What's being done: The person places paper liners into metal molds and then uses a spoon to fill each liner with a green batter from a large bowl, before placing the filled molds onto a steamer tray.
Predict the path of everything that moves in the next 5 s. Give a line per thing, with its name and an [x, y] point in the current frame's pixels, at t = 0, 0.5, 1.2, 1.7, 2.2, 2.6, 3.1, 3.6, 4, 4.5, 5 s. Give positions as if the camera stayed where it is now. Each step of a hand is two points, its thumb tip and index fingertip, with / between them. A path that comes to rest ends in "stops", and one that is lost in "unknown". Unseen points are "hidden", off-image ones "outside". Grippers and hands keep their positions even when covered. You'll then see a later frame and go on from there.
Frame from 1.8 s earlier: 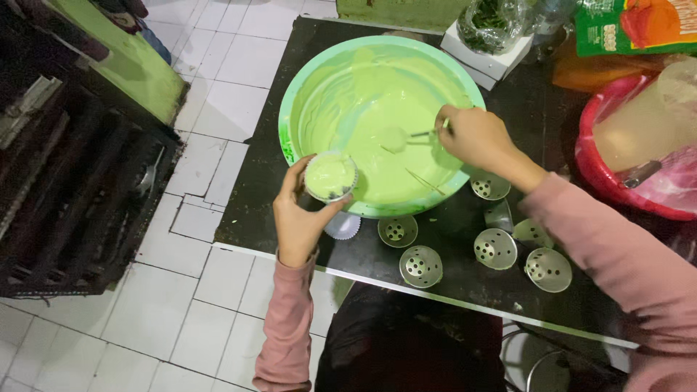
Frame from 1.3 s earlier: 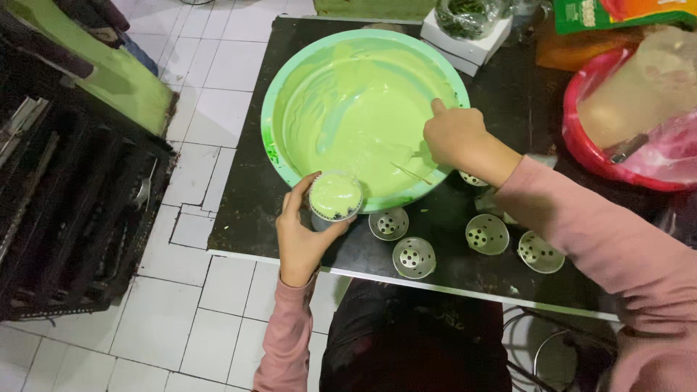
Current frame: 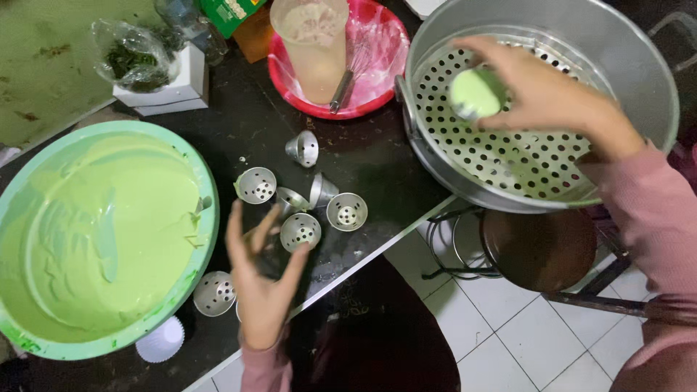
lined metal mold with green batter: [476, 95] [504, 101] hidden hidden hidden hidden hidden hidden hidden hidden hidden
perforated metal mold: [254, 303] [254, 303] [254, 303] [254, 303] [254, 303] [254, 303] [254, 303] [254, 303] [254, 308] [241, 362] outside
stack of white paper liners: [159, 339] [159, 339] [159, 345] [213, 341] [236, 334] [241, 332] [245, 322] [198, 345] [185, 347] [167, 360] [167, 360]
white paper liner: hidden hidden hidden hidden hidden hidden hidden [255, 304] [248, 310] [235, 363] outside
left hand: [312, 253]/[240, 208] [181, 338]/[143, 325] [182, 365]/[172, 362] [214, 379]/[176, 371] [256, 364]/[224, 341] [251, 368]/[225, 343] [249, 356]/[221, 339] [184, 366]/[177, 358] [176, 355]/[164, 352] outside/[183, 360] outside/[190, 376]
right hand: [480, 138]/[446, 63] [504, 129]/[503, 62] [341, 302]/[314, 273] [253, 352]/[236, 335] [252, 361]/[254, 338] [262, 350]/[262, 335] [266, 325]/[263, 324] [256, 327]/[257, 322] [256, 338]/[239, 306] [256, 374]/[216, 348] [205, 226]/[202, 215]

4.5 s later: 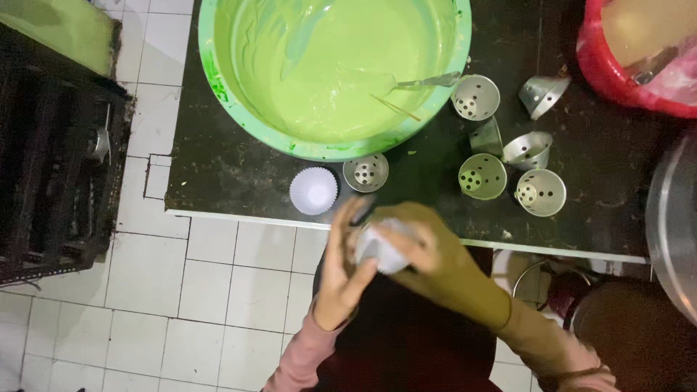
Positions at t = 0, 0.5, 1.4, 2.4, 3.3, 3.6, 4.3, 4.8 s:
metal spoon: [406, 84] [408, 90] outside [358, 59] [355, 96] [360, 101] outside [339, 64]
perforated metal mold: [381, 248] [320, 243] [290, 228] [264, 171] [303, 136] [310, 138] [271, 118] [235, 125]
white paper liner: [383, 246] [318, 245] [287, 225] [259, 166] [297, 133] [305, 134] [264, 111] [229, 119]
left hand: [361, 258]/[342, 208] [325, 247]/[324, 222] [309, 260]/[262, 207] [286, 196]/[227, 157] [323, 158]/[256, 114] [327, 165]/[265, 117] [299, 143]/[231, 96] [266, 143]/[188, 107]
right hand: [382, 266]/[380, 223] [424, 104]/[428, 91] outside [404, 58]/[383, 70] [449, 71]/[412, 79] [437, 100]/[412, 99] [414, 11]/[402, 20] [370, 67]/[358, 69]

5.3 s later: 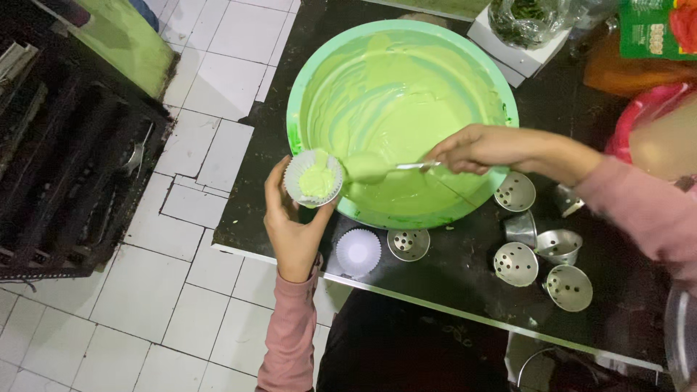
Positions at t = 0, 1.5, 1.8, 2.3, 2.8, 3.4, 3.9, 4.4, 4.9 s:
metal spoon: [399, 167] [425, 183] [438, 135] [430, 110] [386, 178] [444, 87] [434, 147] [426, 181] [432, 180]
perforated metal mold: [314, 182] [379, 202] [379, 202] [307, 208] [309, 207] [351, 183] [378, 180] [381, 191] [384, 202]
white paper liner: [314, 179] [380, 200] [379, 199] [307, 204] [309, 203] [351, 179] [378, 177] [381, 188] [384, 198]
left hand: [339, 202]/[285, 163] [391, 229]/[360, 178] [391, 231]/[365, 181] [332, 235]/[288, 187] [331, 231]/[288, 188] [363, 208]/[330, 163] [390, 206]/[362, 159] [396, 219]/[364, 172] [395, 231]/[368, 179]
right hand: [445, 165]/[427, 177] [486, 207]/[493, 213] [496, 160]/[479, 143] [454, 126]/[446, 122] [427, 177]/[414, 188] [504, 107]/[488, 108] [523, 173]/[512, 162] [501, 198]/[497, 194] [500, 199]/[491, 191]

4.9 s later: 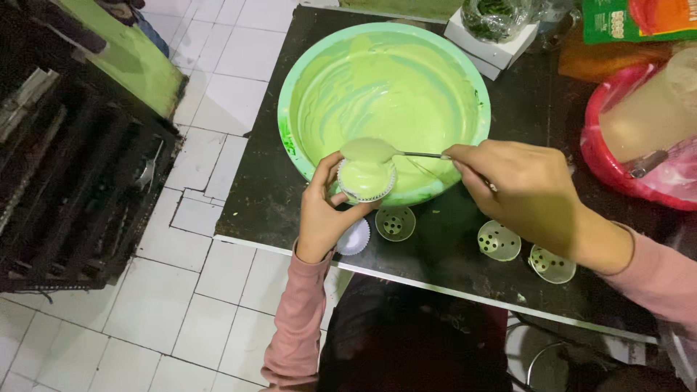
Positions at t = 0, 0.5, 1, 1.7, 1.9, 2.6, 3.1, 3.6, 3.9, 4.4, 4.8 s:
metal spoon: [405, 154] [418, 103] [450, 143] stops
perforated metal mold: [366, 180] [333, 187] [333, 217] [545, 293] outside outside outside hidden hidden hidden hidden
stack of white paper liners: [353, 236] [353, 236] [353, 236] [353, 236] [353, 236] [353, 236] [353, 236] [353, 236] [353, 238] [389, 272] [400, 275]
white paper liner: [366, 176] [333, 184] [333, 214] [547, 291] outside outside outside hidden hidden hidden hidden
left hand: [377, 206]/[351, 160] [350, 214]/[313, 170] [349, 244]/[303, 191] [524, 319]/[503, 206] [531, 317]/[525, 216] [430, 272]/[431, 218] [366, 253]/[359, 228] [324, 264]/[320, 252] [344, 284]/[337, 270] [387, 301]/[371, 271] [396, 304]/[380, 271]
right hand: [464, 164]/[455, 157] [464, 117]/[452, 112] [435, 151]/[447, 113] [560, 333]/[534, 258] outside outside outside [415, 289]/[405, 269] [364, 259]/[341, 241] [388, 300]/[403, 235] [402, 298]/[424, 231]

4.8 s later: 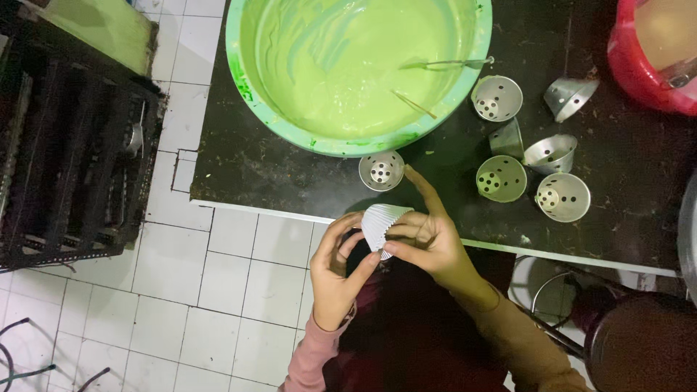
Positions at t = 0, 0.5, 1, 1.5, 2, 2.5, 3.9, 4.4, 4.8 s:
perforated metal mold: [381, 170] [381, 170] [381, 170] [381, 170] [381, 170] [381, 170] [378, 172] [382, 210] [360, 234]
stack of white paper liners: [382, 226] [384, 228] [385, 226] [386, 228] [395, 232] [398, 242] [313, 187] stops
white paper liner: hidden hidden hidden hidden hidden hidden [378, 170] [386, 200] [359, 233]
left hand: [378, 259]/[360, 225] [377, 257]/[360, 224] [379, 254]/[360, 220] [376, 250]/[358, 217] [382, 251]/[361, 217] [373, 246]/[354, 210] [299, 192]/[283, 174] [353, 239]/[347, 208] [354, 233]/[361, 209]
right hand: [386, 251]/[408, 175] [387, 253]/[411, 181] [389, 251]/[414, 181] [387, 253]/[425, 187] [381, 259]/[402, 228] [395, 256]/[421, 215] [374, 202]/[360, 158] [396, 233]/[360, 240] [411, 250]/[372, 251]

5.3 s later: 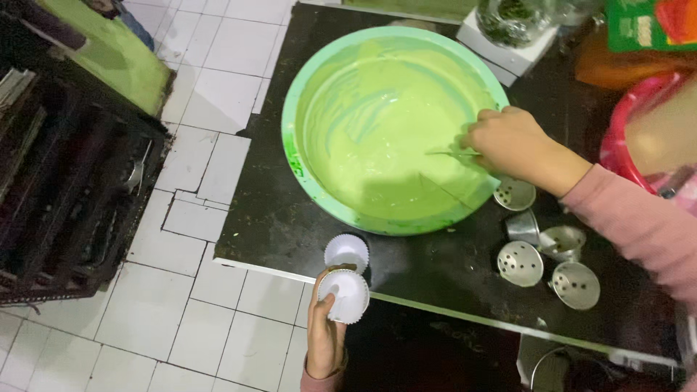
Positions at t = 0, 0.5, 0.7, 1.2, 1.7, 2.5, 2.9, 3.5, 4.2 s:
metal spoon: [455, 151] [464, 106] [449, 91] [380, 181] [424, 134] [439, 155] [440, 195] [451, 209] [443, 93]
perforated metal mold: [343, 295] [315, 287] [316, 284] [318, 285] [315, 229] [376, 184] [393, 200] [408, 228] [357, 233]
white paper liner: [343, 296] [316, 288] [316, 284] [319, 284] [316, 226] [376, 182] [393, 197] [408, 226] [357, 230]
left hand: [332, 300]/[338, 272] [305, 294]/[309, 269] [305, 291]/[309, 266] [301, 288]/[309, 264] [345, 272]/[302, 208] [401, 210]/[371, 172] [417, 230]/[391, 187] [431, 267]/[411, 203] [380, 270]/[352, 214]
right hand: [473, 163]/[469, 152] [510, 109]/[497, 107] [490, 104]/[479, 104] [409, 181]/[394, 188] [470, 151]/[445, 148] [523, 180]/[491, 171] [507, 225]/[481, 207] [502, 235]/[484, 221] [467, 101]/[452, 101]

